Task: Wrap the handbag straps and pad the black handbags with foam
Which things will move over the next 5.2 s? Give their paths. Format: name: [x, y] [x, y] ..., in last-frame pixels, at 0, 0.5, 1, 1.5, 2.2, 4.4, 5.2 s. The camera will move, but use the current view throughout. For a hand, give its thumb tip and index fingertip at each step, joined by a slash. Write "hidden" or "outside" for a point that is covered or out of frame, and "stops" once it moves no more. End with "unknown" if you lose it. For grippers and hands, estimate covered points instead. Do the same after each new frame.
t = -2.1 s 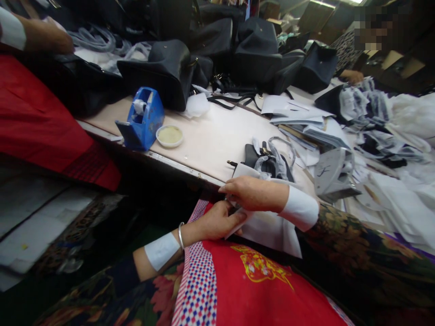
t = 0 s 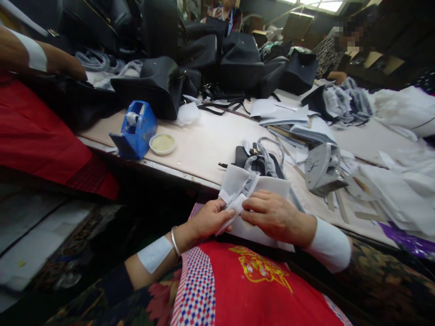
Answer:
plastic-wrapped handbag strap: [241, 192] [229, 198] [228, 201] [230, 202] [233, 204] [248, 192] [250, 194]
small white foam wrap: [234, 208] [233, 209] [232, 207] [231, 207] [230, 206] [240, 205] [245, 207]
right hand: [251, 220]/[245, 221] [231, 202]/[227, 205] unknown

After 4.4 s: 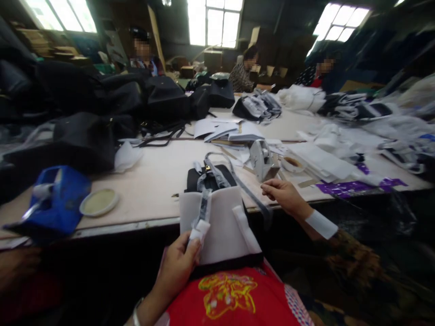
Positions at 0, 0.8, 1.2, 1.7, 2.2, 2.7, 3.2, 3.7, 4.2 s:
small white foam wrap: [199, 233] [203, 233] [202, 232] [194, 232] [191, 231] [197, 231] stops
left hand: [203, 238]/[203, 238] [204, 242]/[206, 240] [203, 242]/[205, 237] [192, 239]/[199, 236] [188, 236]/[196, 237] [197, 240]/[202, 243] [206, 240]/[196, 235] [204, 233]/[198, 233] [204, 238]/[197, 238]
right hand: [261, 186]/[262, 190] [203, 237]/[213, 249] [206, 244]/[208, 244] [197, 242]/[195, 244] [199, 237]/[193, 243] [206, 218]/[204, 220] [193, 228]/[206, 234] [195, 222]/[206, 229] [192, 222]/[205, 230]

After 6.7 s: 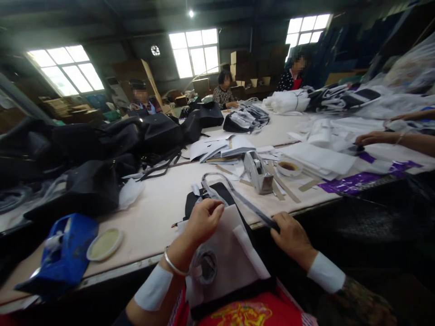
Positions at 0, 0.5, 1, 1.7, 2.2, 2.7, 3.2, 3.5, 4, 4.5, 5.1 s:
plastic-wrapped handbag strap: [251, 206] [236, 217] [229, 229] [225, 219] [224, 224] [228, 217] [205, 229] [209, 228] [215, 226] [216, 229] [216, 224]
left hand: [223, 207]/[226, 207] [239, 218]/[249, 221] [207, 195]/[211, 194] [220, 208]/[226, 207] [206, 188]/[212, 191] [194, 174]/[207, 174] [213, 233]/[218, 235] [223, 246]/[230, 247] [223, 253]/[225, 250] [229, 266]/[229, 266] [226, 265]/[233, 276]
right hand: [275, 226]/[274, 225] [249, 272]/[248, 262] [252, 270]/[241, 264] [229, 243]/[231, 256] [234, 250]/[244, 262] [257, 262]/[263, 278] [232, 255]/[230, 249] [235, 236]/[234, 253] [238, 255]/[231, 259] [234, 254]/[228, 259] [218, 258]/[229, 267]

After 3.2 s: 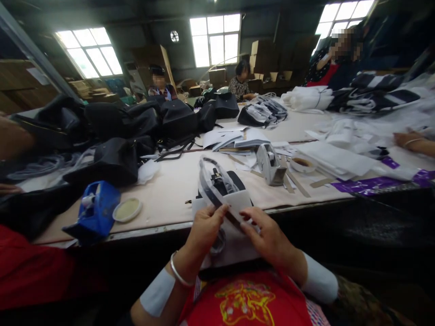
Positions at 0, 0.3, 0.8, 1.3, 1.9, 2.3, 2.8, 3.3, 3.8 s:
plastic-wrapped handbag strap: [221, 201] [224, 201] [228, 202] [229, 204] [231, 200] [231, 199] [230, 199] [223, 204] [249, 197]
left hand: [228, 204]/[230, 209] [237, 215]/[242, 219] [235, 223]/[236, 223] [240, 234]/[237, 237] [236, 234]/[241, 244] [236, 234]/[238, 229] [238, 233]/[239, 245] [232, 235]/[236, 240] [239, 241]/[245, 247]
right hand: [243, 225]/[241, 221] [247, 211]/[244, 226] [246, 229]/[239, 232] [243, 228]/[237, 231] [230, 227]/[239, 237] [234, 231]/[237, 237] [239, 235]/[241, 241] [235, 239]/[235, 245] [239, 231]/[251, 242]

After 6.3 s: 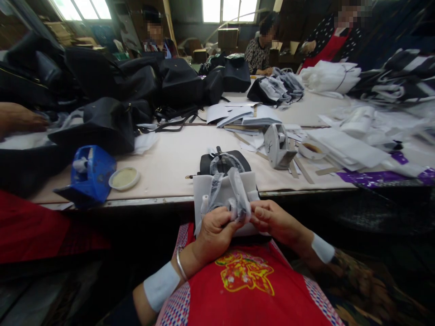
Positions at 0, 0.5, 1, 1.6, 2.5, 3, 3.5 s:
plastic-wrapped handbag strap: [239, 197] [236, 195] [237, 193] [235, 189] [229, 193] [233, 194] [233, 198]
small white foam wrap: hidden hidden hidden [260, 211] [235, 200] [242, 201] [242, 197]
left hand: [242, 220]/[244, 225] [239, 210]/[238, 217] [243, 207]/[240, 215] [246, 202]/[243, 209] [238, 211]/[235, 222] [240, 215]/[237, 222] [240, 220]/[241, 217]
right hand: [250, 213]/[247, 224] [239, 217]/[240, 221] [250, 195]/[248, 203] [262, 231]/[264, 232] [239, 220]/[245, 230] [229, 202]/[233, 188] [233, 198]/[237, 184]

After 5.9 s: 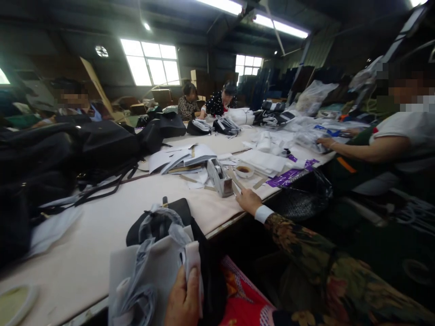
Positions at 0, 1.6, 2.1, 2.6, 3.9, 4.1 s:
long beige adhesive strip: [237, 187] [242, 184] [240, 174] [202, 212] [214, 222] [216, 223]
right hand: [238, 196]/[240, 197] [248, 190]/[250, 189] [247, 186]/[245, 187] [208, 215]/[211, 213] [202, 214]/[206, 211] [203, 214]/[206, 209]

